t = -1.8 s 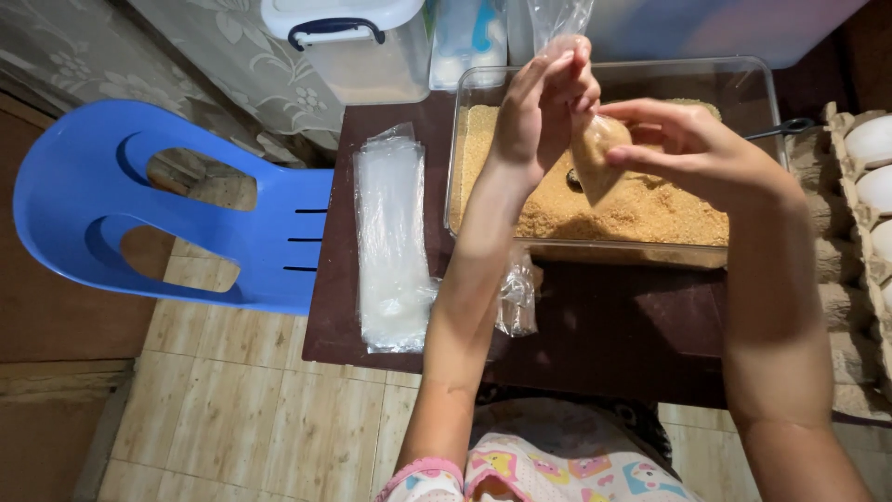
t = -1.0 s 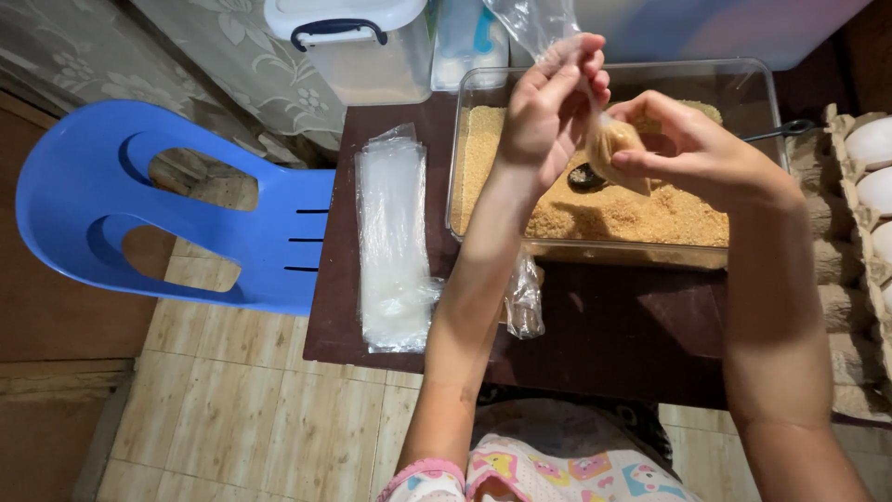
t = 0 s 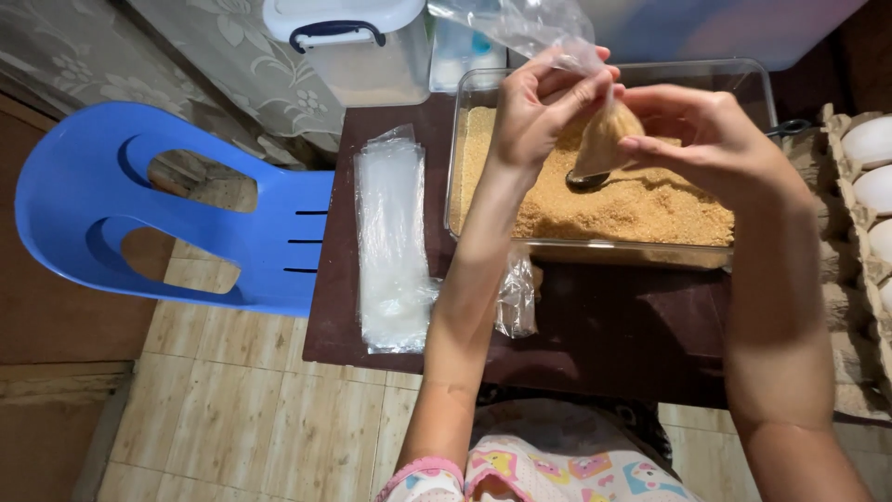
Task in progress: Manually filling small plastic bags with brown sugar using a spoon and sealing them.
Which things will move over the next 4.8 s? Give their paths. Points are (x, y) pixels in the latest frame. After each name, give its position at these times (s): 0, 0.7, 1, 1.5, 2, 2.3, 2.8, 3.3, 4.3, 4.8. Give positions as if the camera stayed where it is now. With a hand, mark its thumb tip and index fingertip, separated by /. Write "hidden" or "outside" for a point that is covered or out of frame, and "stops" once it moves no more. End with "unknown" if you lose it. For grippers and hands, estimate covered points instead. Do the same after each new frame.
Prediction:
small plastic bag of brown sugar: (608, 137) (586, 173) (580, 180) (617, 168) (662, 81) (610, 109) (647, 134) (638, 153) (641, 186) (621, 150)
left hand: (605, 85)/(605, 60) (632, 126)/(641, 123) (622, 146)/(633, 148) (649, 102)/(665, 88) (620, 63)/(617, 42) (618, 76)/(618, 58) (641, 124)/(649, 101) (624, 164)/(644, 122) (629, 170)/(661, 160) (605, 133)/(646, 121)
right hand: (623, 160)/(602, 111) (657, 101)/(632, 76) (660, 83)/(678, 97) (675, 103)/(637, 107) (629, 100)/(614, 112) (647, 100)/(635, 133) (683, 82)/(675, 124) (672, 90)/(663, 123) (668, 136)/(663, 133) (666, 119)/(668, 108)

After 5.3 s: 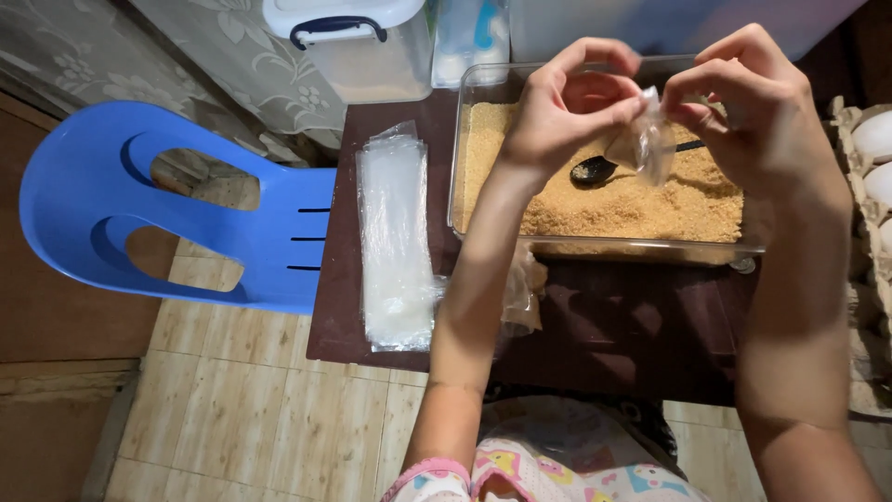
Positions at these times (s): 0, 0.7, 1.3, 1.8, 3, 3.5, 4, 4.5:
small plastic bag of brown sugar: (630, 142) (616, 154) (617, 128) (613, 125) (601, 147) (605, 149) (600, 159) (600, 148)
left hand: (643, 108)/(629, 66) (637, 121)/(644, 109) (625, 73)/(628, 72) (617, 83)/(624, 63) (628, 72)/(610, 76) (627, 63)/(606, 75) (624, 60)/(608, 70) (610, 52)/(593, 61)
right hand: (668, 103)/(669, 96) (657, 103)/(649, 101) (674, 89)/(666, 90) (664, 90)/(660, 90) (620, 100)/(628, 88) (615, 120)/(609, 107) (629, 118)/(597, 115) (634, 116)/(601, 107)

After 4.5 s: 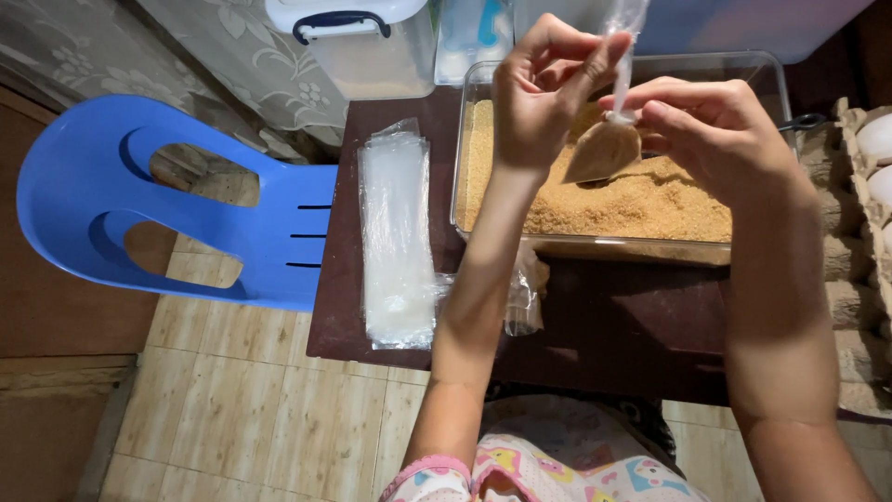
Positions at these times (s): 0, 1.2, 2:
right hand: (641, 116)/(607, 107) (607, 135)/(600, 125) (615, 128)/(601, 117)

